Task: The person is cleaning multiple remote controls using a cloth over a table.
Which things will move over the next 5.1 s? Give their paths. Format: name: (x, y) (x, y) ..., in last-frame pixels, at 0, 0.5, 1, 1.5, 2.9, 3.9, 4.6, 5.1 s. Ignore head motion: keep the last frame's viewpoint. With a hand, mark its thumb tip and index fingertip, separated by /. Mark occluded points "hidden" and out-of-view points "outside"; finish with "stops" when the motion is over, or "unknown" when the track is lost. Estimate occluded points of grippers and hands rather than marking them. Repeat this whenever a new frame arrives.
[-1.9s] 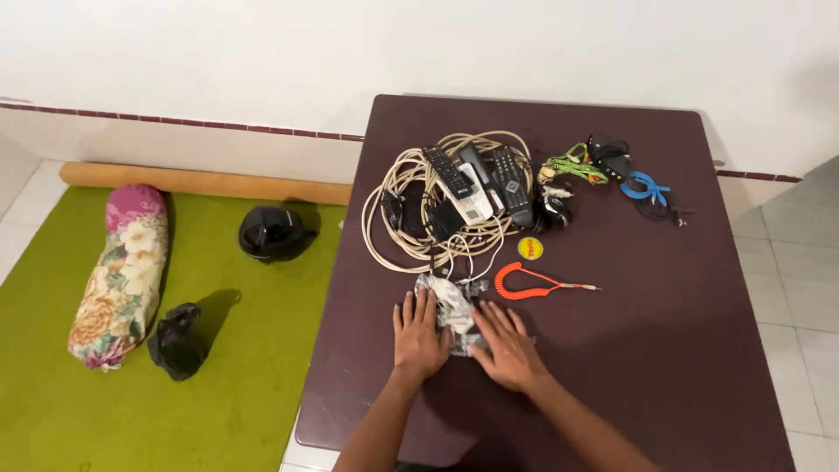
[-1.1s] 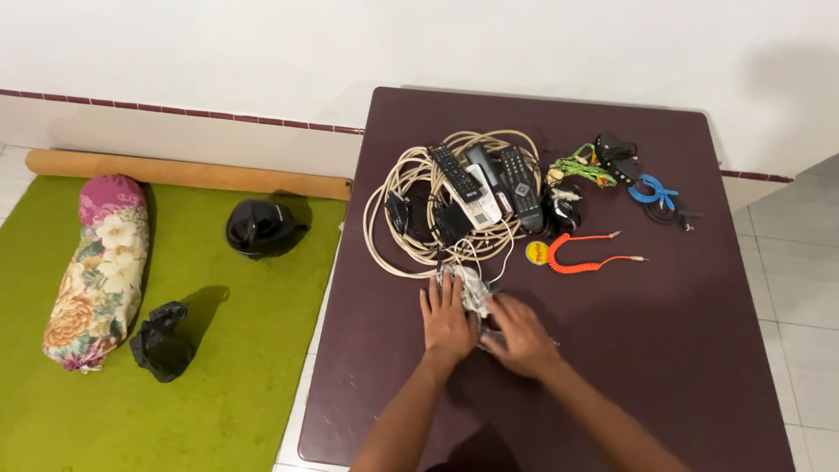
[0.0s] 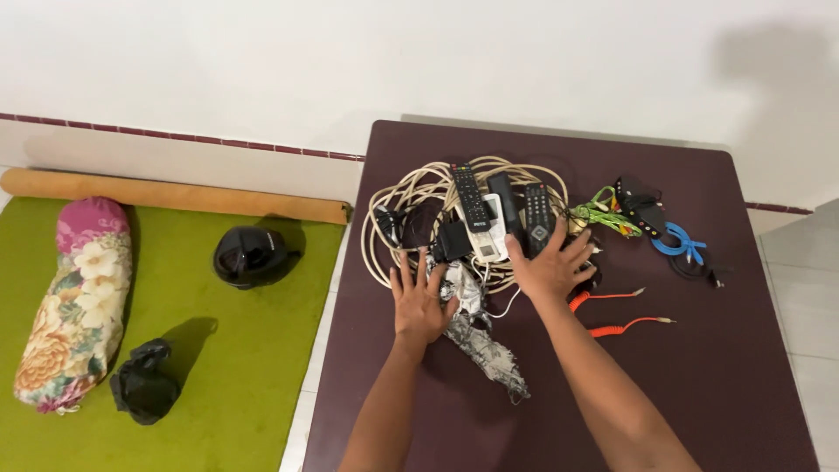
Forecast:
black-and-white patterned cloth: (477, 334) (486, 343) (480, 350) (480, 350) (480, 350) (487, 358) (531, 407) (528, 420)
cream air-conditioner remote with screen: (489, 233) (489, 233) (490, 234) (487, 293) (497, 292) (444, 404) (489, 410) (495, 414)
black remote with diamond-shaped pad: (537, 218) (512, 281) (528, 315) stops
slim black TV remote: (471, 198) (471, 198) (471, 198) (444, 221) (513, 269) stops
small white and grey remote: (506, 203) (506, 203) (503, 200) (478, 274) (511, 286) stops
left hand: (454, 299)/(441, 266) (487, 286)/(441, 256) (480, 261)/(456, 210) (466, 270)/(437, 243) (471, 431)/(446, 374) (446, 457)/(462, 427) (478, 460)/(502, 421) (490, 467)/(518, 433)
right hand: (506, 240)/(561, 217) (528, 298)/(527, 274) (490, 255)/(518, 200) (493, 292)/(499, 259) (496, 322)/(520, 294) (462, 388)/(467, 349) (526, 466)/(525, 435) (514, 454)/(518, 428)

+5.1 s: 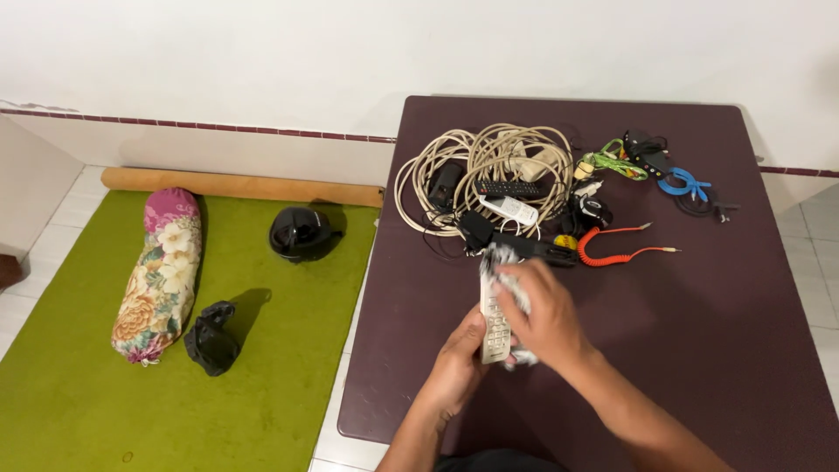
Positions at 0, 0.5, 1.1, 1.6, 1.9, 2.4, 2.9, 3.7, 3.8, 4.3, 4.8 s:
black-and-white patterned cloth: (506, 275) (489, 318) (491, 321) (511, 318) (505, 288) (511, 290) (498, 306) (505, 287) (506, 294) (515, 309) (503, 299)
cream air-conditioner remote with screen: (496, 315) (476, 292) (467, 274) (487, 283) (481, 279) (504, 286) (493, 266) (479, 267) (474, 265) (501, 274) (493, 272)
left hand: (477, 315)/(503, 297) (460, 305)/(484, 285) (452, 290)/(478, 274) (463, 290)/(488, 278) (470, 289)/(492, 276) (509, 304)/(505, 270) (468, 282)/(494, 271) (468, 277)/(487, 259) (461, 275)/(480, 256) (484, 285)/(504, 267) (475, 279)/(498, 264)
right hand: (492, 296)/(495, 275) (482, 334)/(485, 326) (479, 340)/(485, 330) (502, 301)/(509, 295) (505, 271)/(508, 269) (517, 255)/(519, 251) (492, 309)/(500, 302) (493, 284)/(502, 281) (493, 290)/(500, 283) (516, 252)/(514, 253) (494, 262)/(500, 267)

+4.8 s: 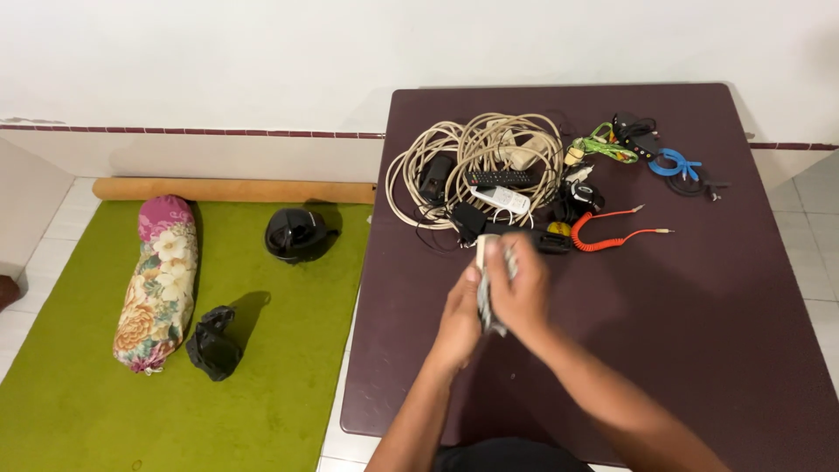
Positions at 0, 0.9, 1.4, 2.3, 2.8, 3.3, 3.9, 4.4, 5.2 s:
black-and-white patterned cloth: (496, 288) (461, 302) (473, 266) (463, 260) (474, 282) (488, 294) (486, 292) (493, 300) (483, 325)
cream air-conditioner remote with screen: (485, 262) (427, 265) (462, 281) (465, 305) (466, 290) (468, 291) (473, 291) (477, 279) (454, 272)
left hand: (467, 271)/(490, 255) (405, 269)/(440, 259) (436, 274)/(471, 265) (448, 278)/(471, 265) (442, 276)/(468, 261) (441, 278)/(471, 262) (449, 276)/(479, 259) (449, 266)/(485, 253) (425, 260)/(463, 253)
right hand: (484, 252)/(491, 257) (455, 316)/(463, 301) (485, 282)/(489, 254) (464, 298)/(458, 266) (485, 311)/(480, 288) (497, 311)/(493, 288) (492, 314)/(483, 288) (501, 317)/(497, 295) (482, 354)/(474, 334)

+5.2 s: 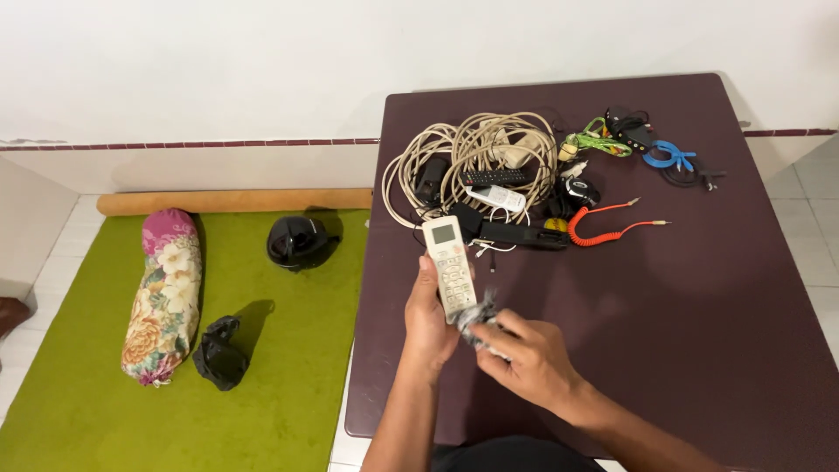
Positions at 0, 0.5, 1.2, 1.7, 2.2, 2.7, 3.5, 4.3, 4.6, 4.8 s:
black-and-white patterned cloth: (480, 321) (484, 314) (507, 301) (507, 289) (514, 247) (481, 304) (463, 297) stops
cream air-conditioner remote with screen: (450, 269) (444, 261) (470, 271) (481, 277) (495, 279) (438, 263) (511, 279) (623, 294) (574, 252) (560, 249)
left hand: (420, 259)/(458, 250) (415, 254)/(456, 240) (439, 258)/(485, 252) (446, 262)/(488, 250) (475, 264)/(500, 244) (411, 257)/(440, 240) (489, 266)/(512, 259) (625, 302)/(625, 288) (569, 251)/(572, 237) (554, 249)/(556, 234)
right hand: (480, 350)/(471, 330) (478, 340)/(474, 319) (508, 316)/(508, 291) (508, 310)/(506, 287) (517, 255)/(522, 227) (486, 326)/(478, 307) (533, 291)/(521, 273) (637, 322)/(643, 288) (658, 219)/(701, 189) (651, 175)/(707, 138)

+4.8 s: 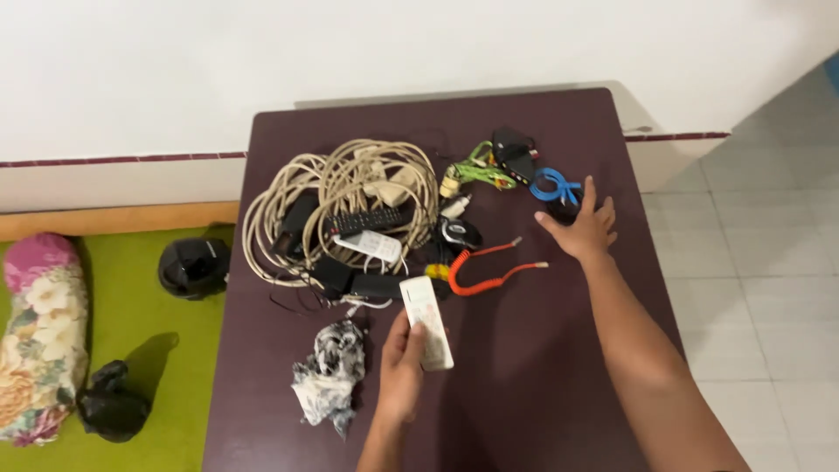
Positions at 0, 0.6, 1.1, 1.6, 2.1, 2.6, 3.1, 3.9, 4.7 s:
cream air-conditioner remote with screen: (427, 323) (397, 300) (376, 268) (377, 259) (340, 256) (335, 274) (325, 289) (530, 270) (603, 171)
orange coiled cable: (473, 273) (473, 273) (473, 273) (473, 273) (473, 273) (477, 287) (429, 246) (339, 276) (339, 276)
coiled blue and black cable bundle: (556, 190) (504, 203) (387, 226) stops
green cable bundle: (478, 169) (478, 169) (482, 177) (477, 182) (343, 200) (357, 194) stops
black studded pouch: (514, 155) (514, 155) (514, 155) (501, 172) (370, 195) (340, 231) stops
left hand: (418, 325)/(426, 303) (399, 306)/(405, 284) (378, 271)/(388, 255) (384, 262)/(391, 245) (349, 262)/(355, 245) (338, 274)/(347, 258) (316, 284)/(340, 265) (507, 301)/(511, 282) (525, 337)/(512, 294)
right hand: (540, 218)/(593, 179) (485, 206)/(499, 211) (446, 184)/(459, 163) (494, 197)/(513, 173) (372, 217)/(377, 187) (466, 315)/(484, 256) (417, 262)/(427, 255) (522, 289)/(544, 256) (582, 193)/(627, 167)

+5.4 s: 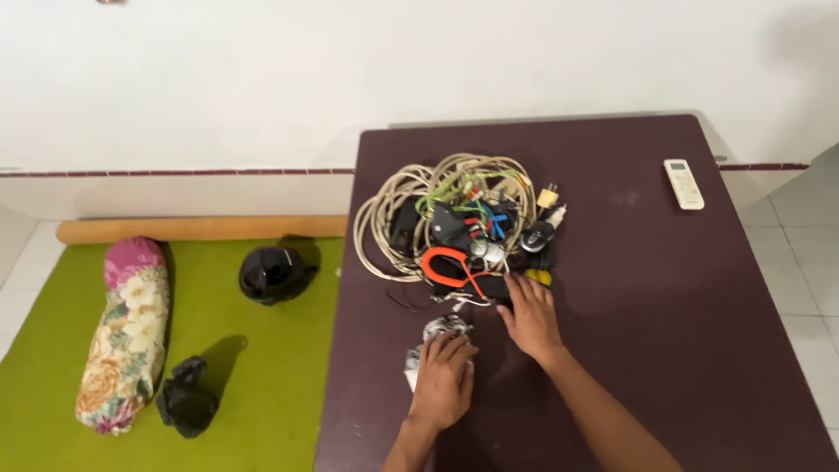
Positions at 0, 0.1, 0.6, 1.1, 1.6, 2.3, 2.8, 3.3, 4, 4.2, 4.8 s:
black-and-white patterned cloth: (439, 344) (447, 343) (458, 344) (456, 358) (471, 330) (481, 298) (472, 306) (468, 313) (462, 310) (468, 315) (467, 333)
black remote with diamond-shaped pad: (488, 287) (485, 288) (492, 336) (393, 360) (405, 368) (456, 360) (455, 368) (451, 356) (451, 360) (451, 357) (451, 344)
left hand: (472, 369)/(477, 346) (455, 375)/(460, 348) (453, 388)/(440, 343) (383, 356)/(405, 337) (374, 362)/(417, 339) (431, 356)/(466, 357) (433, 355)/(472, 361) (429, 343)/(469, 338) (430, 344)/(468, 340) (430, 345)/(469, 346) (424, 338)/(464, 348)
right hand: (499, 306)/(507, 272) (495, 304)/(503, 273) (493, 337)/(496, 324) (447, 354)/(449, 336) (456, 345)/(464, 322) (466, 312)/(468, 290) (462, 312)/(471, 293) (455, 326)/(461, 302) (436, 330)/(440, 318) (453, 318)/(458, 311) (448, 337)/(454, 330)

